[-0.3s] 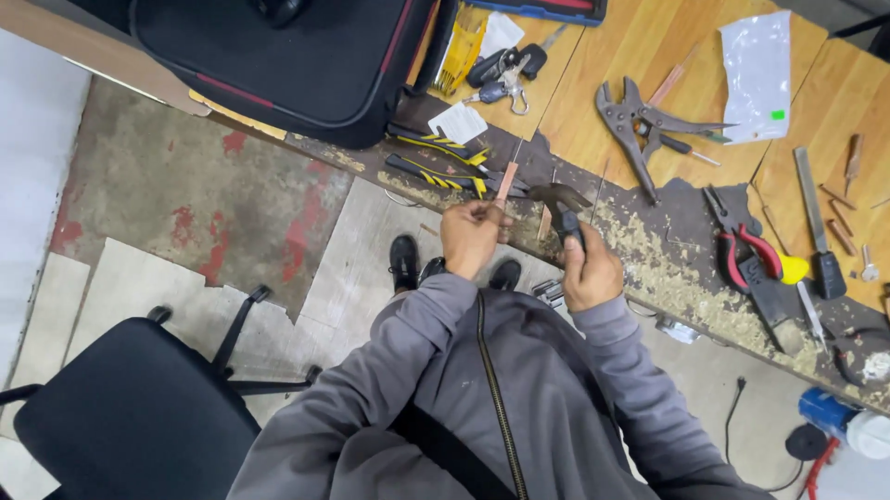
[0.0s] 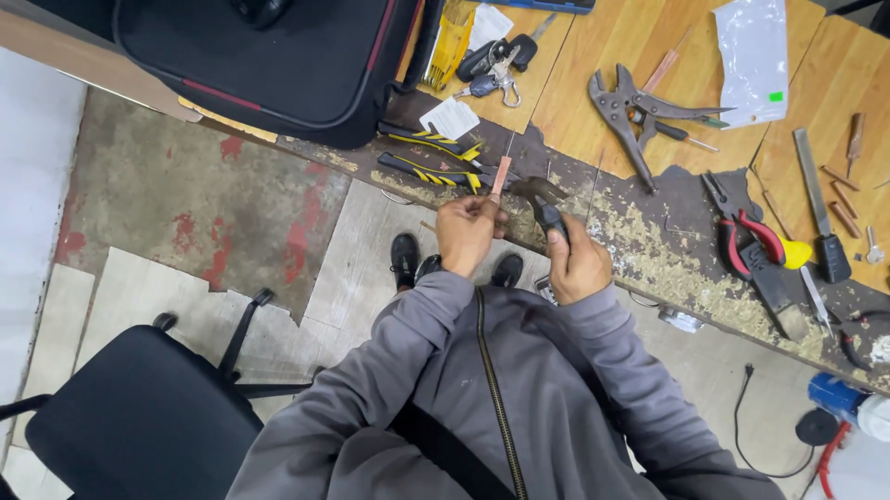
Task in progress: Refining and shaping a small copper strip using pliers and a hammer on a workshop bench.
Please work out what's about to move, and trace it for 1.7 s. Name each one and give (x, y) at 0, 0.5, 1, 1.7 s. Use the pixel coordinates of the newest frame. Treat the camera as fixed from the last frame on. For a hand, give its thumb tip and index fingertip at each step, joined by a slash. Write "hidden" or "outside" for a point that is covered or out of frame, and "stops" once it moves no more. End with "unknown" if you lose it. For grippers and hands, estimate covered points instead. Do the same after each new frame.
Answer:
small claw hammer with black handle: (547, 207) (550, 199) (600, 175) (624, 177)
flat copper strip with thin wire tip: (499, 178) (499, 179) (507, 180) (566, 230)
left hand: (497, 202)/(503, 207) (496, 205)/(501, 208) (503, 208)/(509, 212) (557, 259)/(560, 258)
right hand: (557, 235)/(558, 219) (560, 225)/(559, 210) (599, 204)/(622, 183) (582, 201)/(571, 197)

